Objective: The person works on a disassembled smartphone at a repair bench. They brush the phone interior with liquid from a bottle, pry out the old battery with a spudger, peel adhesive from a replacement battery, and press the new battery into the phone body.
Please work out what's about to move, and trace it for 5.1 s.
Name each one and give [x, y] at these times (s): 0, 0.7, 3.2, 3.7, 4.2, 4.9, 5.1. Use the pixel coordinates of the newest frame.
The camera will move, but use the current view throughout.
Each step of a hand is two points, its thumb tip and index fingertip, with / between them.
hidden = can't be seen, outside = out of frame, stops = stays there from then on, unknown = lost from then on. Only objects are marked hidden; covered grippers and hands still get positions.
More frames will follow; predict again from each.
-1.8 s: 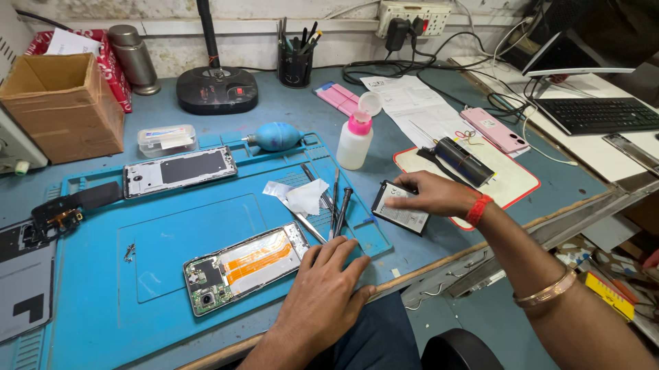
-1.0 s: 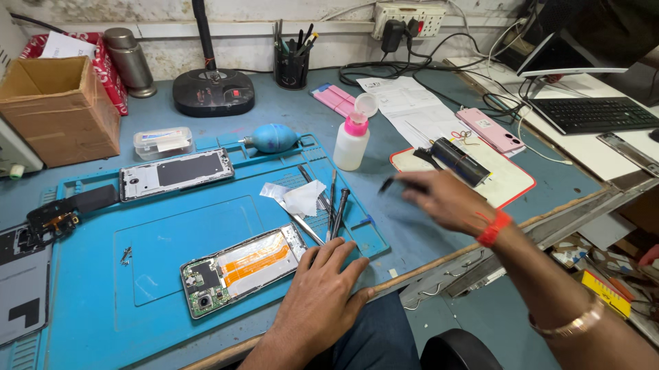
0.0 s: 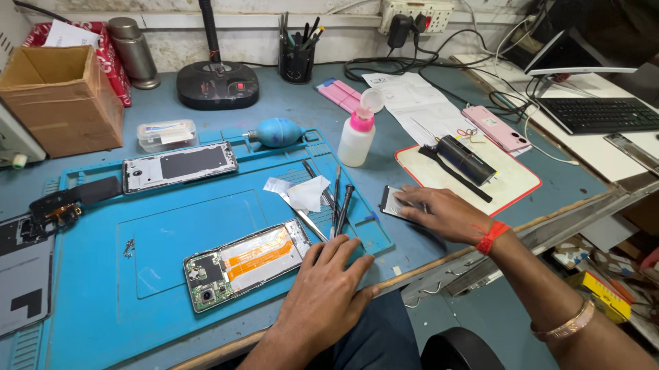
steel cylindrical weight: [134, 53] [134, 53] [167, 71] [200, 47] [398, 192] [447, 179] [431, 180]
right hand: [404, 211]/[400, 192] [416, 134]/[423, 157] [160, 82]/[170, 50] [187, 52]/[208, 35] [398, 154]/[380, 165] [424, 175]/[446, 158] [409, 177]/[428, 160]

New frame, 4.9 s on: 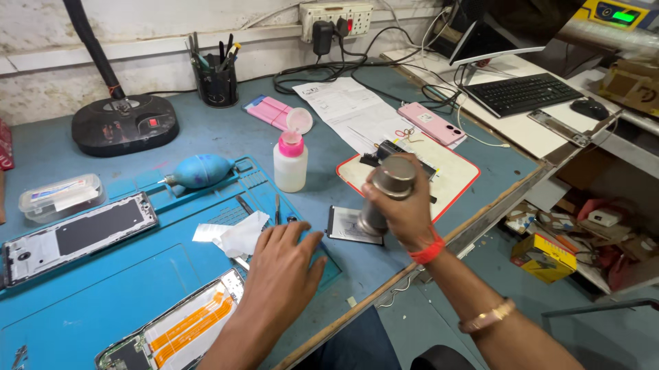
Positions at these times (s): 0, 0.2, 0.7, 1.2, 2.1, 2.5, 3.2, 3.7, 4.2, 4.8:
steel cylindrical weight: [384, 195] [371, 198] [369, 200] [370, 207] [364, 192] [359, 186] [390, 195] [393, 207] [392, 206] [418, 198]
left hand: [323, 261]/[319, 234] [337, 252]/[328, 208] [339, 246]/[337, 201] [331, 237]/[334, 192] [323, 226]/[329, 182] [318, 224]/[324, 195] [337, 230]/[341, 214] [336, 230]/[339, 217] [336, 227]/[341, 216] [348, 237]/[340, 201]
right hand: [367, 187]/[385, 166] [352, 191]/[369, 170] [348, 197]/[365, 173] [348, 202]/[366, 178] [345, 187]/[364, 165] [342, 175]/[360, 154] [371, 189]/[390, 165] [374, 201]/[394, 176] [372, 200]/[393, 177] [403, 186]/[426, 167]

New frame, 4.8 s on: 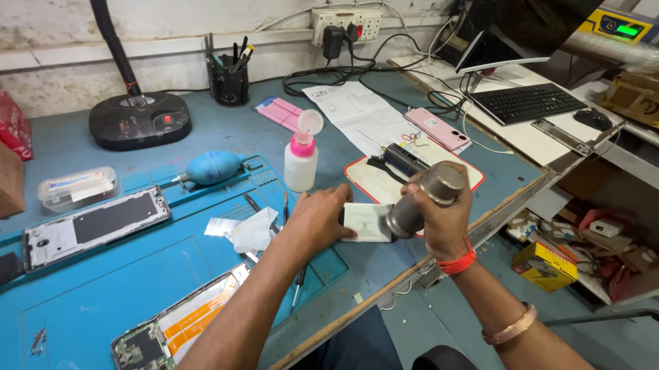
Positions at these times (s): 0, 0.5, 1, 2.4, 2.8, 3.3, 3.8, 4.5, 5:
steel cylindrical weight: [424, 200] [447, 197] [403, 196] [395, 205] [375, 192] [371, 195] [373, 195] [439, 182] [428, 191]
left hand: [353, 237]/[346, 202] [339, 245]/[345, 224] [342, 245]/[344, 191] [344, 242]/[342, 184] [328, 224]/[330, 180] [321, 222]/[326, 181] [334, 226]/[335, 186] [350, 240]/[355, 199] [353, 243]/[357, 240]
right hand: [410, 188]/[432, 171] [435, 185]/[461, 165] [388, 185]/[410, 166] [376, 199]/[396, 176] [356, 185]/[376, 162] [352, 188]/[371, 167] [354, 191]/[374, 168] [426, 168]/[452, 148] [412, 178]/[437, 161]

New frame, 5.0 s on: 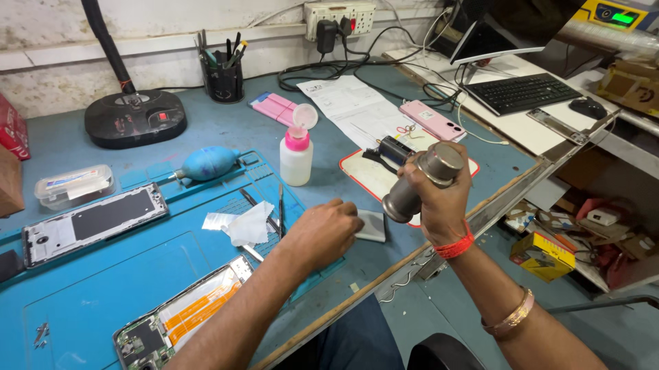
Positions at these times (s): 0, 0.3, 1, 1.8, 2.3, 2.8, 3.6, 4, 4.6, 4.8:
steel cylindrical weight: [422, 182] [397, 193] [367, 193] [359, 187] [364, 192] [354, 196] [384, 180] [381, 193] [372, 189] [371, 194]
left hand: [350, 236]/[354, 233] [331, 234]/[342, 231] [313, 221]/[329, 211] [311, 219]/[329, 209] [317, 217]/[333, 209] [308, 214]/[324, 207] [316, 221]/[333, 213] [327, 228]/[342, 225] [316, 216]/[333, 210] [313, 214]/[330, 203]
right hand: [407, 169]/[431, 152] [380, 184]/[403, 163] [350, 188]/[369, 164] [342, 179]/[361, 157] [346, 185]/[366, 162] [337, 190]/[356, 166] [366, 175]/[388, 153] [365, 184]/[385, 162] [355, 183]/[375, 160] [353, 190]/[374, 165]

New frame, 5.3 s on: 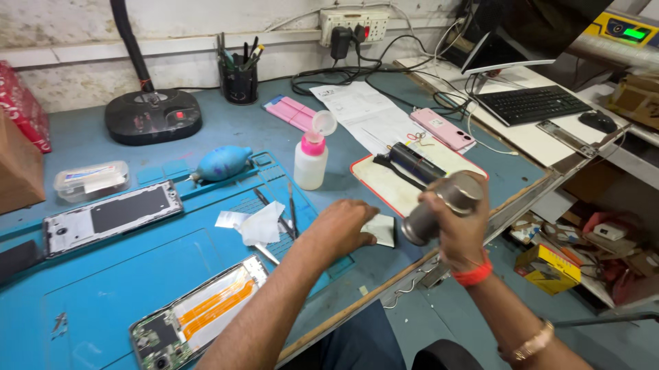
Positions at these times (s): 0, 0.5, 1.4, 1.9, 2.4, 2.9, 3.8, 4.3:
flat phone battery: [377, 230] [367, 204] [208, 265] [201, 271] [189, 279] [172, 292] [221, 276] [205, 265]
steel cylindrical weight: [441, 209] [461, 216] [110, 109] [104, 103] [95, 105] [49, 93] stops
left hand: [375, 244]/[377, 214] [365, 204]/[361, 180] [209, 266]/[196, 254] unknown
right hand: [427, 196]/[452, 179] [455, 203]/[474, 187] [76, 105]/[103, 76] [70, 92]/[99, 73] [75, 112]/[107, 73] [169, 281]/[123, 219] [250, 298]/[248, 232] [254, 287]/[243, 251]

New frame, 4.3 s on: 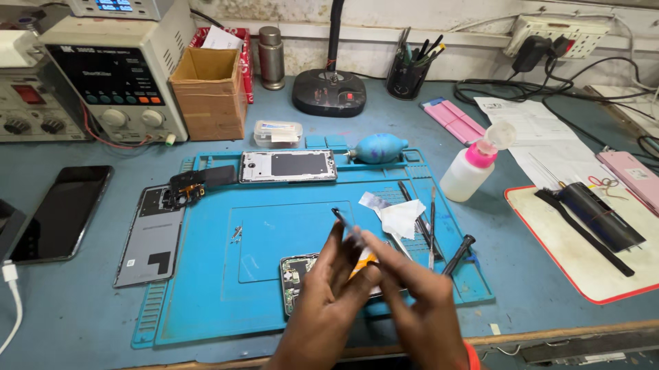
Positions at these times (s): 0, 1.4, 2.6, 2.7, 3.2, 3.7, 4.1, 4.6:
flat phone battery: [353, 234] [361, 275] [231, 207] [204, 198] [195, 193] [190, 195] stops
open phone body with orange flex cables: [340, 282] [340, 282] [340, 282] [340, 282] [342, 277] [345, 277] [334, 274] [323, 281]
left hand: [367, 264]/[356, 219] [348, 271]/[345, 227] [240, 236]/[240, 186] [212, 226]/[212, 180] [203, 217]/[204, 178] [304, 321]/[304, 237] [295, 314]/[292, 245] [278, 319]/[275, 248]
right hand: [375, 272]/[373, 235] [380, 262]/[375, 242] [378, 277]/[398, 223] [386, 266]/[402, 222] [397, 258]/[399, 240] [416, 257]/[416, 248] [408, 257]/[408, 240] [437, 243]/[436, 228]

